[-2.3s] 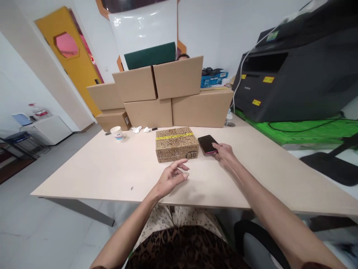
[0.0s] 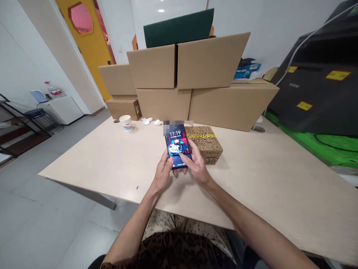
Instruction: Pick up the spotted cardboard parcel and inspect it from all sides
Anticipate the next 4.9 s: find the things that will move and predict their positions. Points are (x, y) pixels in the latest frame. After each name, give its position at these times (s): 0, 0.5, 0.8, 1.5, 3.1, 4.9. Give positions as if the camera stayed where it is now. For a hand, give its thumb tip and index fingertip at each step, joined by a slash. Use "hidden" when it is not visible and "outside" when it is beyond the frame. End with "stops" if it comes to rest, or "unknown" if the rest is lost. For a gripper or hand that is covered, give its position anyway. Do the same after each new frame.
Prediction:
spotted cardboard parcel with yellow tape: (204, 144) (204, 144) (204, 144) (204, 144) (163, 144) (181, 142)
smartphone: (177, 145) (181, 147) (204, 147) (239, 154) (237, 151) (237, 151)
left hand: (174, 156)/(176, 145) (177, 160)/(179, 147) (173, 158)/(173, 144) (172, 156)/(169, 145) (141, 146)/(139, 149) (159, 138)/(155, 134)
right hand: (181, 153)/(185, 137) (184, 157)/(186, 141) (208, 156)/(209, 152) (236, 153)/(246, 159) (215, 139)/(212, 133) unknown

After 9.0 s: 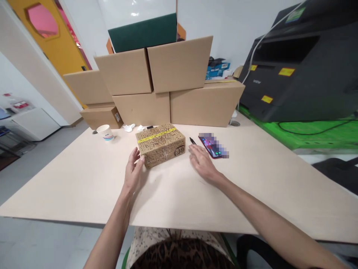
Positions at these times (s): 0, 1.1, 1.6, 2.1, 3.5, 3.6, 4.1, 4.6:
spotted cardboard parcel with yellow tape: (161, 144) (164, 146) (171, 136) (174, 137) (169, 169) (170, 158) (178, 152) (180, 140)
left hand: (143, 156)/(139, 146) (135, 148)/(146, 142) (144, 141)/(141, 126) (157, 150)/(158, 137) unknown
right hand: (191, 156)/(188, 147) (186, 149)/(182, 141) (192, 146)/(192, 140) (190, 151)/(183, 147) (189, 175)/(185, 143) (191, 163)/(185, 142) (201, 157)/(193, 138) (200, 154)/(193, 137)

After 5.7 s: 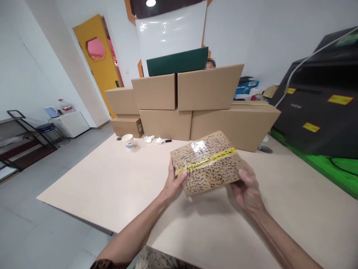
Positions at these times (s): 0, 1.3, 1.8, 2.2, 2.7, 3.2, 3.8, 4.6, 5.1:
spotted cardboard parcel with yellow tape: hidden (203, 174) (202, 173) (206, 173) (202, 168) (208, 167) (207, 168) (205, 159) (207, 164)

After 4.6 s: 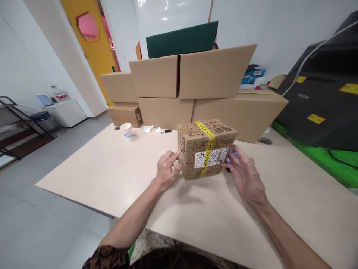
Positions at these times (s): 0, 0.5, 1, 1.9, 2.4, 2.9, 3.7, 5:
spotted cardboard parcel with yellow tape: (205, 148) (207, 154) (217, 163) (206, 153) (206, 158) (198, 165) (197, 166) (206, 152)
left hand: (179, 167)/(182, 151) (185, 167)/(184, 151) (190, 172)/(192, 163) (178, 161)/(188, 149) (169, 157)/(185, 151) (167, 157)/(182, 150) (181, 159)/(189, 157) (191, 168)/(186, 146)
right hand: (249, 158)/(233, 145) (237, 158)/(228, 150) (234, 161)/(223, 156) (256, 159)/(228, 148) (242, 171)/(225, 155) (222, 178)/(214, 157) (216, 198)/(218, 155) (238, 174)/(225, 149)

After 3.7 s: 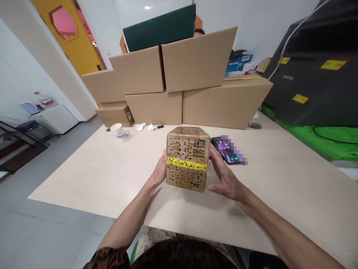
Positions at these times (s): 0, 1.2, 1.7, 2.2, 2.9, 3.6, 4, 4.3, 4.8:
spotted cardboard parcel with yellow tape: (188, 159) (196, 144) (198, 141) (186, 147) (193, 153) (192, 146) (195, 141) (195, 140) (192, 138)
left hand: (171, 154)/(181, 151) (182, 162)/(176, 141) (178, 158)/(184, 145) (181, 159)/(173, 138) (165, 148)/(173, 143) (159, 146)/(181, 149) (160, 143)/(177, 143) (174, 156)/(173, 138) (191, 174)/(178, 142)
right hand: (207, 188)/(206, 146) (227, 162)/(214, 139) (217, 154)/(211, 139) (206, 165)/(199, 146) (215, 170)/(217, 146) (207, 162)/(212, 142) (209, 156)/(209, 140) (207, 156)/(203, 142) (201, 166)/(196, 153)

